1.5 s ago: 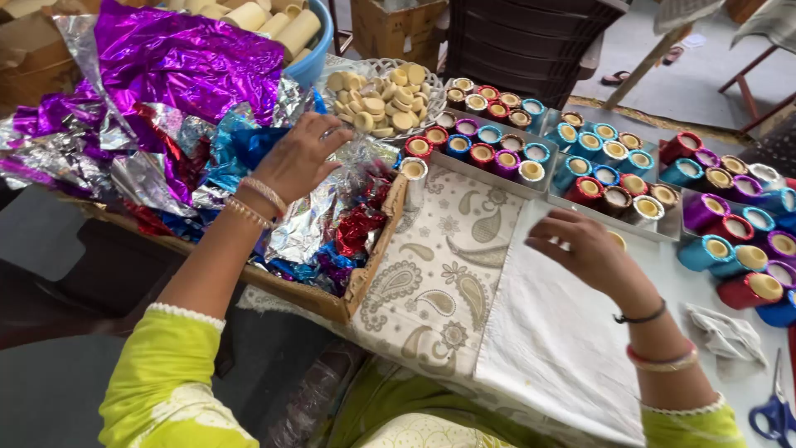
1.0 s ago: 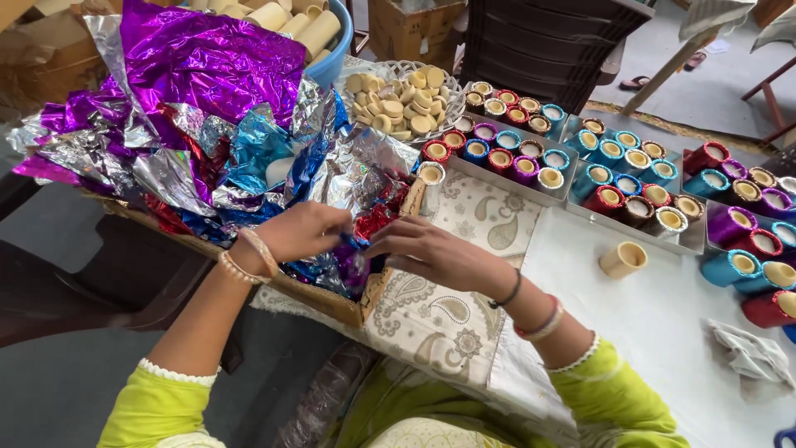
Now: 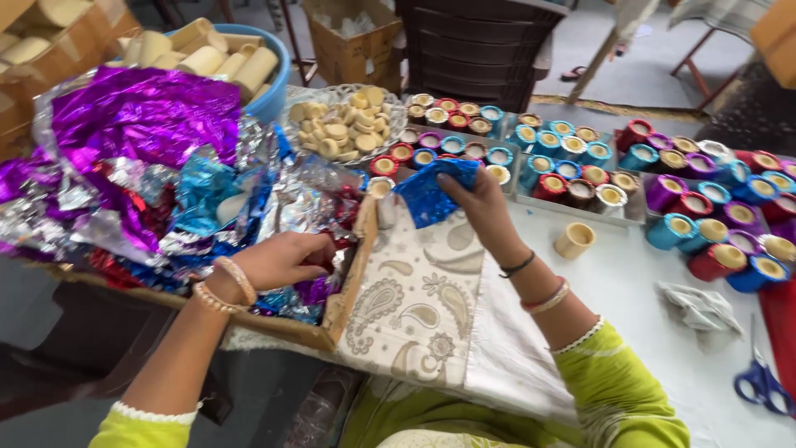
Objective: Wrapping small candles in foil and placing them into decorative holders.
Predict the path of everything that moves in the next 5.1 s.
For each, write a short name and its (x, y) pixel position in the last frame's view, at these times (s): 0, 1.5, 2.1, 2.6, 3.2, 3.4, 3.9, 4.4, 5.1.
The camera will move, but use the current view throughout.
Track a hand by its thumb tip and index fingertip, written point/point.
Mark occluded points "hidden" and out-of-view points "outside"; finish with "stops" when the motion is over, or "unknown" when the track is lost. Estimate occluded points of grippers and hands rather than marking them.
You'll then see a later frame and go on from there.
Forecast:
blue and silver foil sheet: (434, 190) (569, 204) (559, 201) (563, 218) (556, 218) (554, 220) (553, 235) (552, 245) (553, 253)
left hand: (325, 271)/(331, 257) (560, 206)/(555, 192) (554, 203)/(552, 193) (559, 203)/(552, 184) (544, 203)/(540, 193) (545, 194)/(543, 185) (551, 210)/(545, 215) (552, 215)/(552, 216) (554, 216)/(551, 210)
right hand: (442, 179)/(440, 172) (568, 208)/(590, 186) (553, 212)/(579, 195) (573, 211)/(583, 200) (598, 203)/(593, 203) (596, 203)/(594, 197) (573, 211)/(575, 204) (561, 212)/(570, 204) (571, 207)/(571, 207)

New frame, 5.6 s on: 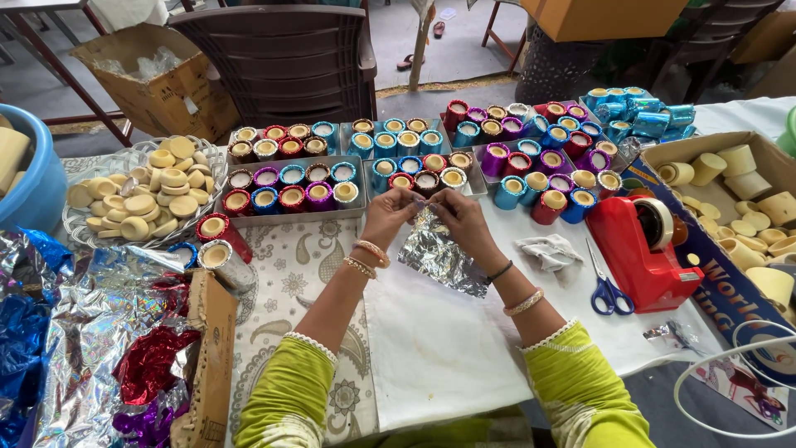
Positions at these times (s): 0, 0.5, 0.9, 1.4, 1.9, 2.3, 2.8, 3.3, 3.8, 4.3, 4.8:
blue and silver foil sheet: (439, 253) (441, 255) (440, 256) (438, 259) (439, 271) (430, 249) (430, 247) (435, 245) (429, 247) (436, 245) (438, 249)
small torn foil scrap: hidden hidden hidden (408, 216) (400, 229) (403, 212) (168, 401) hidden hidden hidden hidden
left hand: (421, 204)/(420, 198) (414, 203)/(412, 199) (411, 204)/(409, 199) (412, 219)/(412, 212) (402, 215)/(403, 209) (391, 205)/(393, 202) (153, 423)/(156, 403) (163, 447)/(174, 430) (400, 301)/(377, 262) (422, 213)/(412, 212) (420, 230)/(404, 207)
right hand: (431, 207)/(432, 204) (424, 217)/(432, 215) (424, 220)/(429, 217) (427, 225)/(429, 220) (443, 248)/(438, 243) (437, 218)/(436, 212) (440, 209)/(443, 205) (444, 210)/(443, 209) (430, 213)/(430, 210) (442, 207)/(441, 205) (438, 224)/(437, 222)

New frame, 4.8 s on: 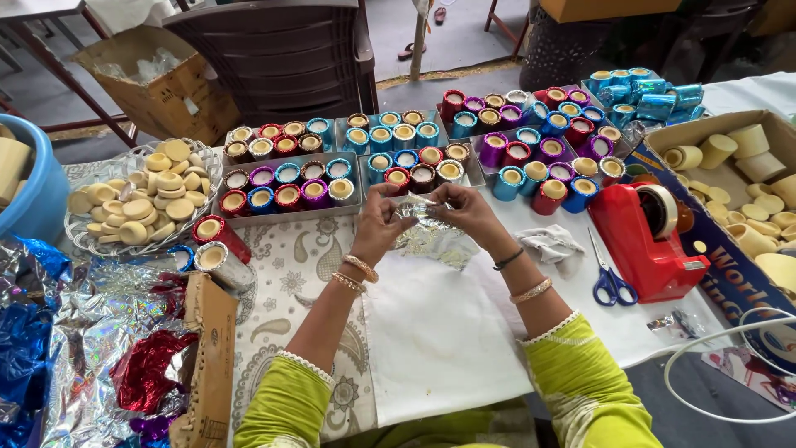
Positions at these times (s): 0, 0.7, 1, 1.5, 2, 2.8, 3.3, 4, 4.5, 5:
blue and silver foil sheet: (432, 234) (424, 238) (423, 244) (424, 239) (425, 241) (420, 266) stops
cream cylindrical candle: hidden hidden hidden hidden hidden hidden (439, 222) (422, 248) (414, 259) (414, 253)
left hand: (413, 215)/(397, 193) (404, 211)/(401, 210) (409, 212)/(405, 210) (394, 206)/(396, 199) (388, 217)/(387, 199) (402, 244)/(398, 227) (386, 244)/(397, 244) (406, 260)/(393, 234) (410, 237)/(407, 225) (415, 254)/(406, 241)
right hand: (431, 209)/(431, 207) (425, 218)/(427, 200) (422, 222)/(424, 205) (429, 209)/(430, 201) (428, 213)/(428, 206) (418, 216)/(421, 210) (443, 237)/(441, 214) (421, 233)/(433, 234) (412, 240)/(422, 237) (437, 253)/(434, 229)

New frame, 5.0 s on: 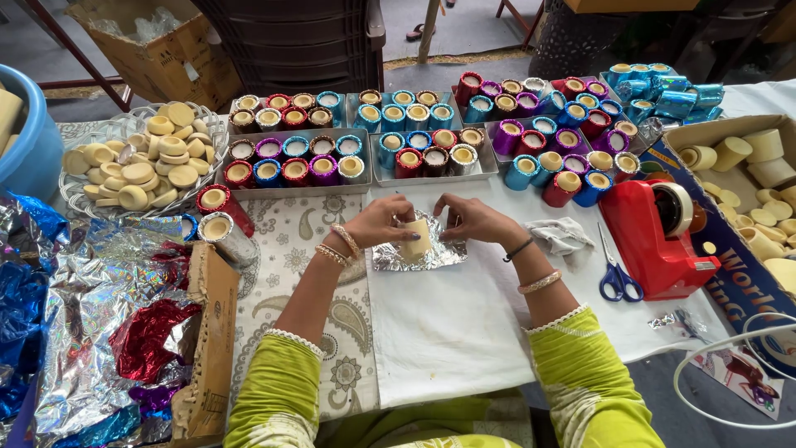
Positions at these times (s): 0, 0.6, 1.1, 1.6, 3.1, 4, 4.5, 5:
blue and silver foil sheet: (419, 250) (422, 249) (415, 247) (410, 245) (419, 233) (420, 214) stops
cream cylindrical candle: (415, 238) (417, 240) (417, 235) (415, 238) (425, 226) (420, 217) stops
left hand: (417, 238)/(409, 224) (421, 250)/(424, 234) (419, 248)/(415, 215) (413, 247)/(409, 206) (414, 230)/(420, 214) (418, 229)/(412, 217) (415, 221)/(416, 214) (416, 215)/(412, 210)
right hand: (439, 239)/(438, 214) (442, 233)/(439, 210) (432, 218)/(431, 196) (420, 215)/(418, 200) (437, 209)/(440, 198) (430, 231)/(429, 223) (430, 223)/(430, 216) (433, 220)/(430, 211)

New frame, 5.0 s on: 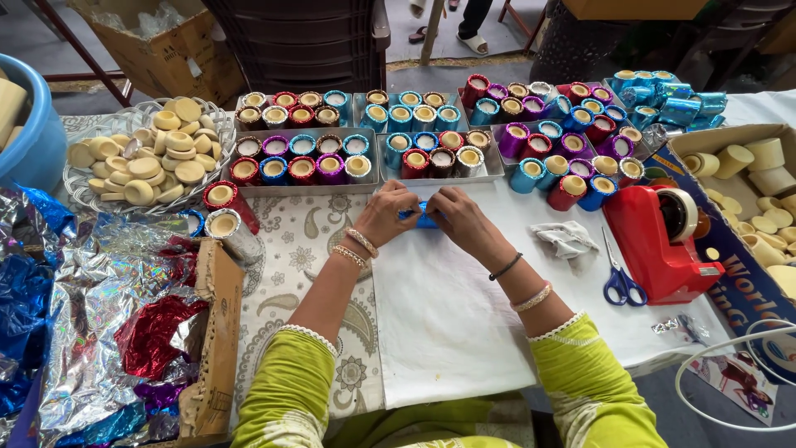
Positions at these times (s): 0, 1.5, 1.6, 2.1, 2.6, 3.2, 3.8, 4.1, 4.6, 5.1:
piece of clear tape: hidden hidden hidden hidden hidden hidden (703, 245) (709, 266) (643, 281) (489, 220)
left hand: (417, 214)/(413, 208) (418, 212)/(424, 201) (418, 212)/(421, 193) stops
right hand: (435, 219)/(432, 210) (434, 212)/(441, 203) (442, 204)/(447, 198) (555, 204)/(560, 203) (714, 247)/(716, 248) (703, 247)/(709, 250) (715, 255)/(717, 254) (713, 267)/(728, 269) (644, 281)/(649, 269) (485, 220)/(480, 218)

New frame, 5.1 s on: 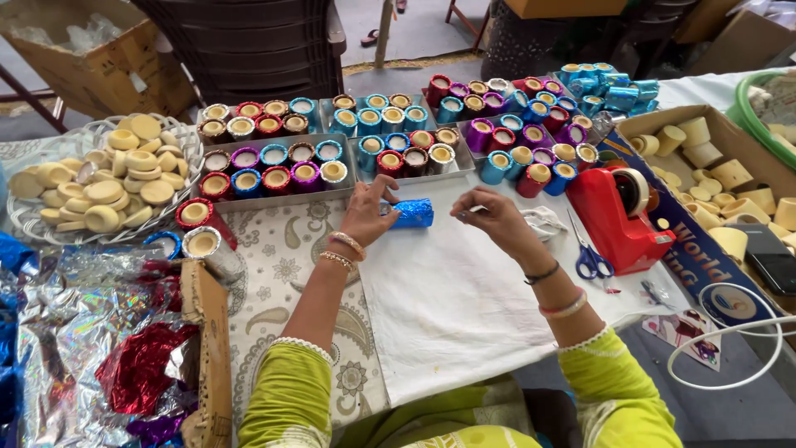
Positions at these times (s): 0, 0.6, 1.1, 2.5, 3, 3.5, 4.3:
piece of clear tape: (463, 214) (405, 207) hidden hidden hidden hidden hidden
left hand: (397, 214)/(394, 189) (396, 213)/(395, 189) (398, 215)/(394, 189) (396, 212)/(392, 191) (389, 222)/(382, 187) (386, 217)/(384, 203) (397, 234)/(385, 202)
right hand: (459, 214)/(454, 213) (408, 209)/(406, 208) (420, 198)/(415, 190) (407, 221)/(397, 203) (405, 213)/(397, 204) (403, 218)/(402, 209) (404, 220)/(397, 206)

